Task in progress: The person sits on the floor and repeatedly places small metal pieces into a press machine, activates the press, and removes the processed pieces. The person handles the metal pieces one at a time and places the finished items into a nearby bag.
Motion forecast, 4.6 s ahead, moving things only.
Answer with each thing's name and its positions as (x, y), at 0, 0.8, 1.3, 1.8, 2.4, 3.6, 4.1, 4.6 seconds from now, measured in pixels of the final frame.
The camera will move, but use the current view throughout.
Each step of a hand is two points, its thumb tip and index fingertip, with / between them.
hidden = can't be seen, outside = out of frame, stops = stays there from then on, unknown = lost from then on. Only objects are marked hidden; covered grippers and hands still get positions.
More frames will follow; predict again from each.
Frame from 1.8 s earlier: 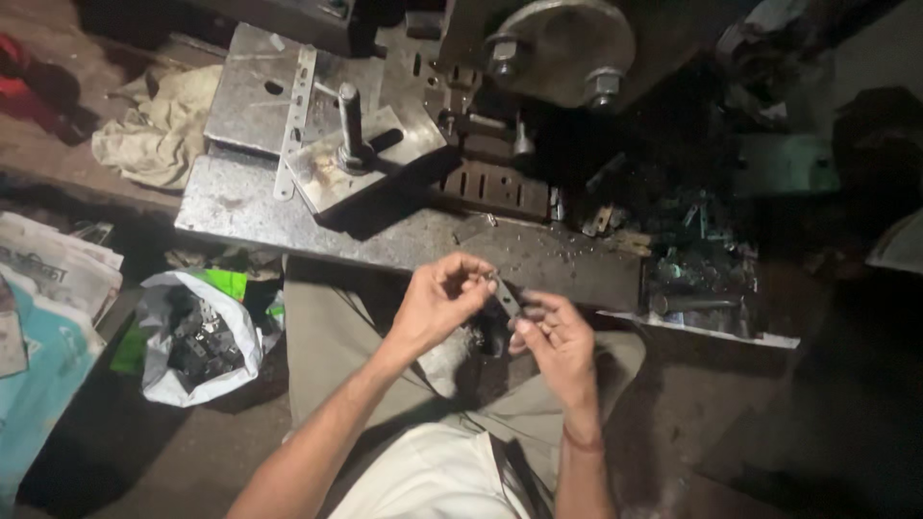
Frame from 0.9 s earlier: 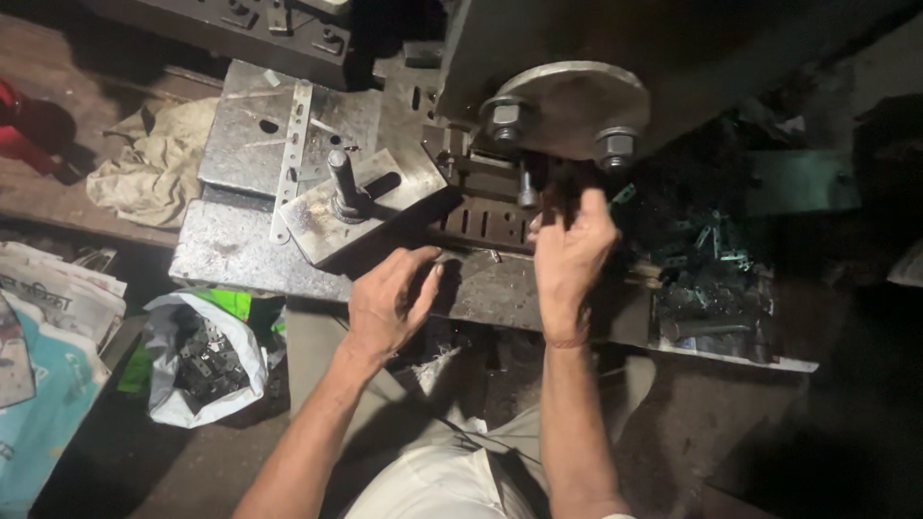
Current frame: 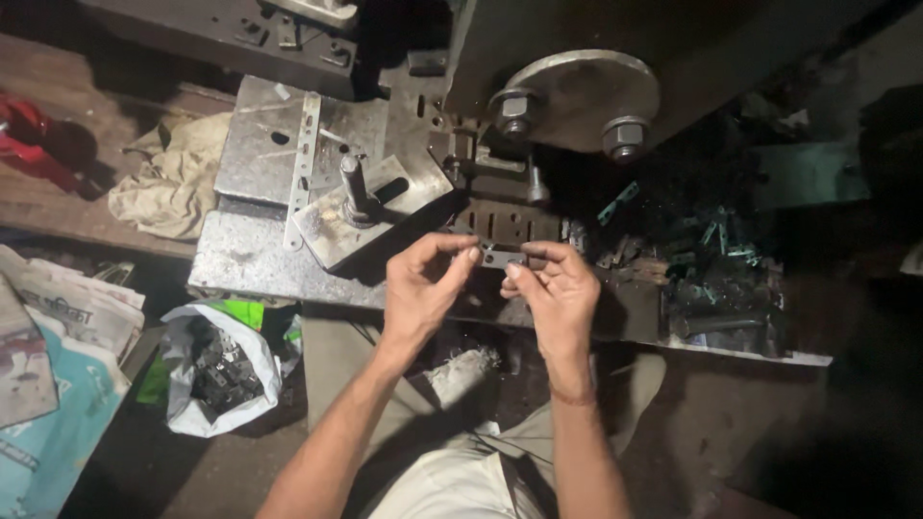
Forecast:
small flat metal strip with holes: (459, 231) hidden hidden hidden hidden hidden (475, 308) (251, 326)
small flat metal strip with holes: (500, 258) (503, 143) (508, 144) (512, 152) (497, 165) stops
left hand: (473, 253)/(474, 241) (485, 232)/(509, 173) (488, 227)/(504, 165) (489, 225)/(498, 162) (469, 226)/(487, 166) (471, 330)/(484, 280) (434, 329)/(475, 305) (228, 343)/(220, 323)
right hand: (514, 267)/(525, 248) (529, 165)/(539, 171) (538, 166)/(542, 177) (532, 180)/(548, 159) (564, 210)/(586, 188) (601, 277)/(620, 249) (607, 274)/(611, 252) (664, 252)/(673, 240)

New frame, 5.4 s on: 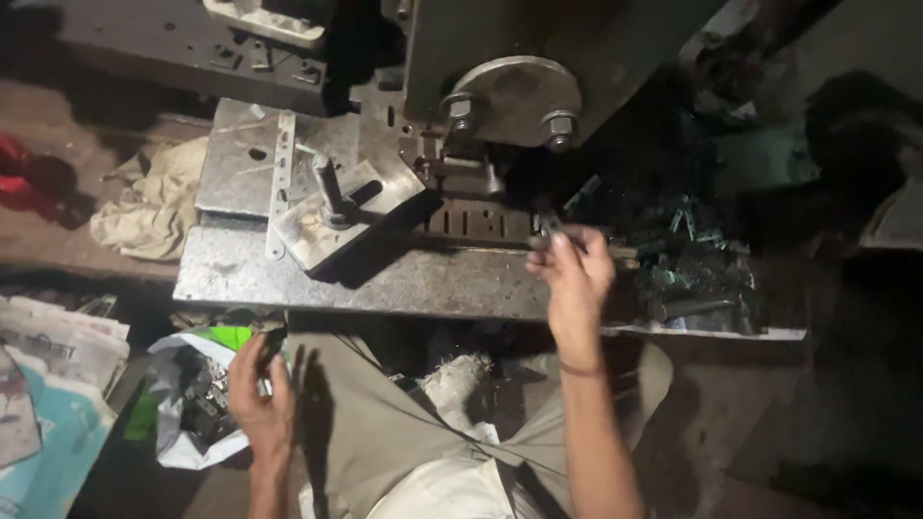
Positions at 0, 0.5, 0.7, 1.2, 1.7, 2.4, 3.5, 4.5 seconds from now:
small flat metal strip with holes: (551, 225) (522, 182) (516, 234) (509, 219) (482, 192) (473, 160) hidden hidden
left hand: (277, 360)/(261, 339) (303, 345)/(291, 321) (340, 352)/(334, 323) (489, 230)/(489, 202) (463, 234)/(468, 196) (455, 226)/(470, 168) (459, 280)/(467, 261) (533, 253)/(529, 240)
right hand: (558, 240)/(561, 232) (530, 212)/(531, 206) (540, 241)/(536, 233) (519, 228)/(528, 219) (512, 182)/(512, 175) (498, 176)/(504, 177) (567, 255)/(571, 243) (533, 270)/(539, 250)

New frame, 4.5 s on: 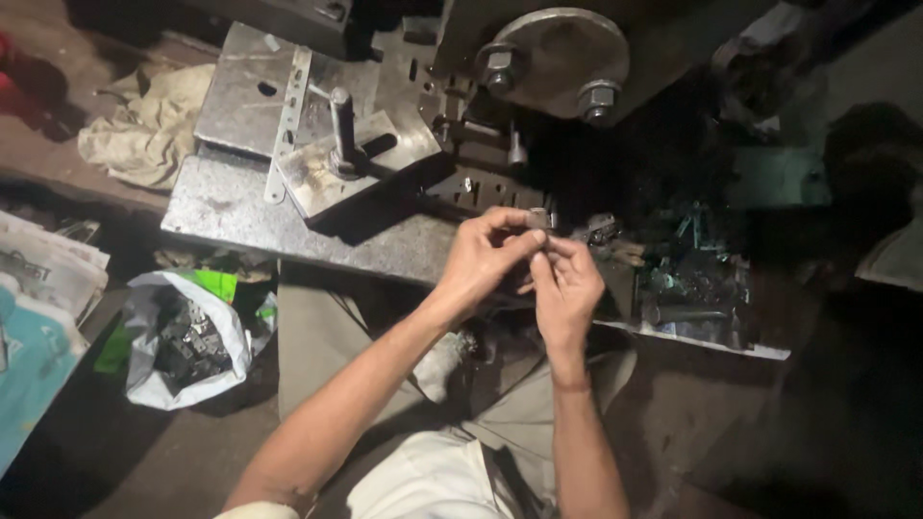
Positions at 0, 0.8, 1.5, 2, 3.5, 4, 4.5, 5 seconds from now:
small flat metal strip with holes: (538, 225) (492, 243) (533, 194) (493, 144) (499, 141) (502, 144) hidden hidden
small flat metal strip with holes: hidden hidden (538, 261) (538, 261) (538, 261) (538, 261) (538, 261) (554, 281)
left hand: (538, 234)/(535, 221) (472, 239)/(475, 232) (437, 184)/(464, 144) (428, 244)/(456, 211) (471, 188)/(477, 125) (462, 197)/(474, 133) (409, 284)/(416, 234) (404, 301)/(424, 253)
right hand: (533, 253)/(543, 233) (502, 265)/(508, 244) (556, 209)/(569, 205) (532, 174)/(546, 170) (515, 158)/(521, 157) (555, 209)/(578, 189) (558, 279)/(558, 250) (532, 321)/(537, 278)

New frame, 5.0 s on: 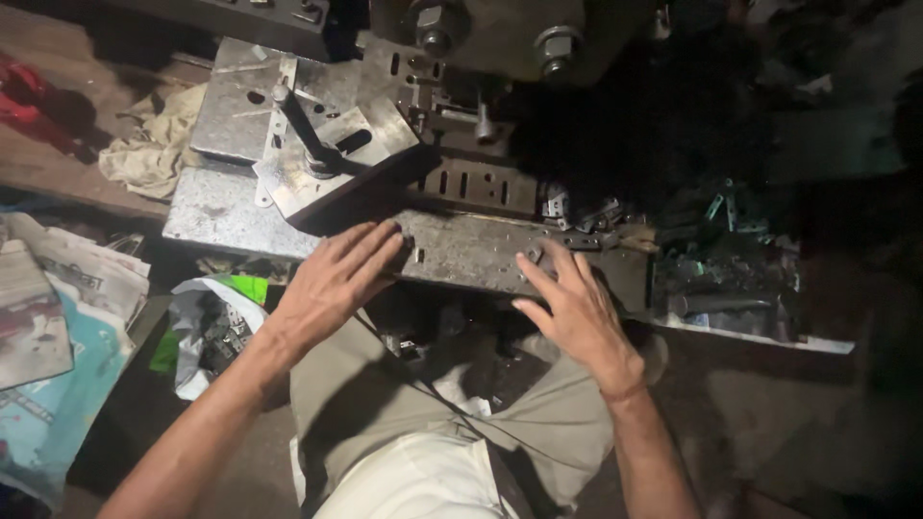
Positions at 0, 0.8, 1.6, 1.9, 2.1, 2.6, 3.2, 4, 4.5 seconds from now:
small flat metal strip with holes: (535, 255) (551, 251) (528, 121) (513, 123) hidden hidden hidden (462, 118) (462, 104)
left hand: (385, 284)/(397, 235) (191, 345)/(172, 338) (370, 296)/(355, 283) (370, 295)/(358, 291) (371, 295)/(359, 289) (369, 297)/(358, 294) (368, 299)/(358, 293) (409, 280)/(409, 245) (436, 185)/(438, 129)
right hand: (521, 299)/(520, 254) (564, 267)/(571, 257) (526, 159)/(529, 144) (505, 133)/(519, 139) (495, 138)/(509, 152) (487, 150)/(502, 167) (488, 140)/(493, 145) (501, 146)/(517, 141) (503, 133)/(519, 114)

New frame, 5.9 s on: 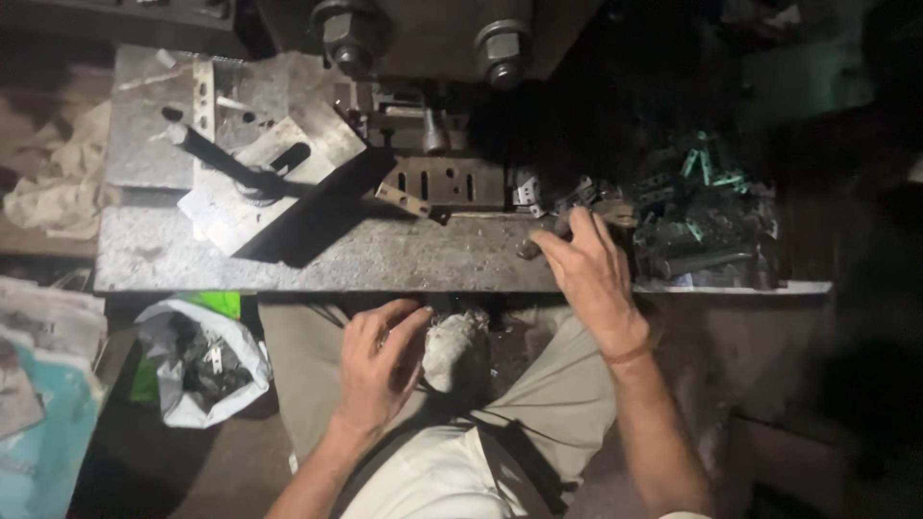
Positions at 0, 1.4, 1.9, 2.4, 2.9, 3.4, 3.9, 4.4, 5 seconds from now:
small flat metal strip with holes: (538, 241) (481, 138) (480, 146) (479, 154) (431, 120) (459, 155) (445, 153) (421, 118) (414, 111)
left hand: (420, 346)/(424, 310) (392, 215)/(405, 180) (347, 273)/(337, 250) (191, 397)/(185, 390) (176, 366)/(154, 369) (232, 399)/(208, 383) (259, 365)/(244, 343) (369, 292)/(363, 257) (405, 174)/(393, 109)
right hand: (543, 248)/(536, 230) (470, 139)/(475, 132) (447, 137)/(454, 162) (474, 155)/(478, 158) (452, 156)/(444, 137) (458, 170)/(456, 161) (479, 176)/(476, 168) (475, 138)/(483, 134) (457, 122)/(468, 138)

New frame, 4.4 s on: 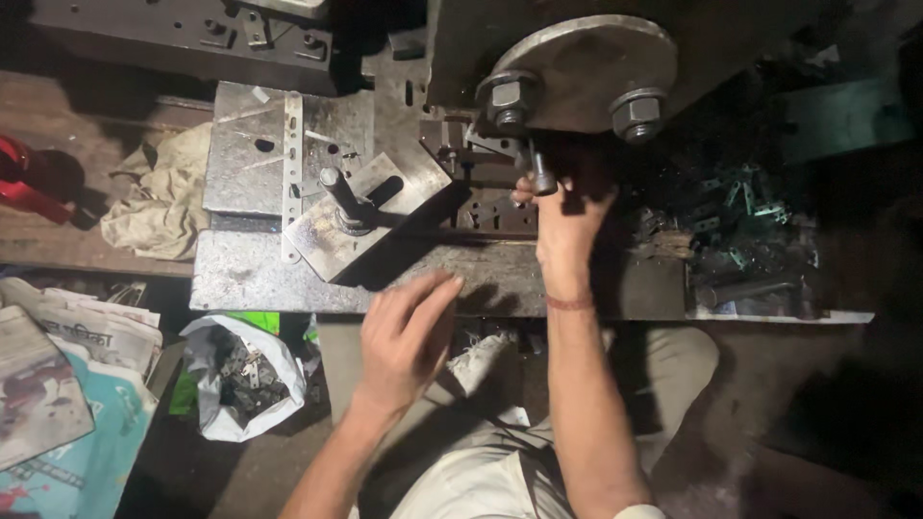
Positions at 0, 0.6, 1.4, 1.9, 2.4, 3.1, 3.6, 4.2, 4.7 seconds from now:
small flat metal strip with holes: (499, 213) (499, 213) (499, 213) (477, 223) (475, 264) hidden hidden hidden hidden
small flat metal strip with holes: hidden hidden hidden hidden (620, 270) (604, 256) (578, 293) (581, 179) (558, 163)
left hand: (446, 311)/(452, 279) (484, 198)/(486, 139) (474, 252)/(484, 215) (458, 264)/(462, 236) (447, 283)/(444, 267) (231, 381)/(218, 370) (307, 360)/(283, 340) (387, 331)/(377, 315) (387, 330)/(378, 316)
right hand: (543, 166)/(550, 162) (529, 151)/(538, 166) (622, 252)/(638, 231) (633, 236)/(634, 217) (626, 266)/(619, 254) (604, 269)/(601, 260) (589, 276)/(592, 268) (572, 206)/(592, 174) (537, 169)/(545, 180)

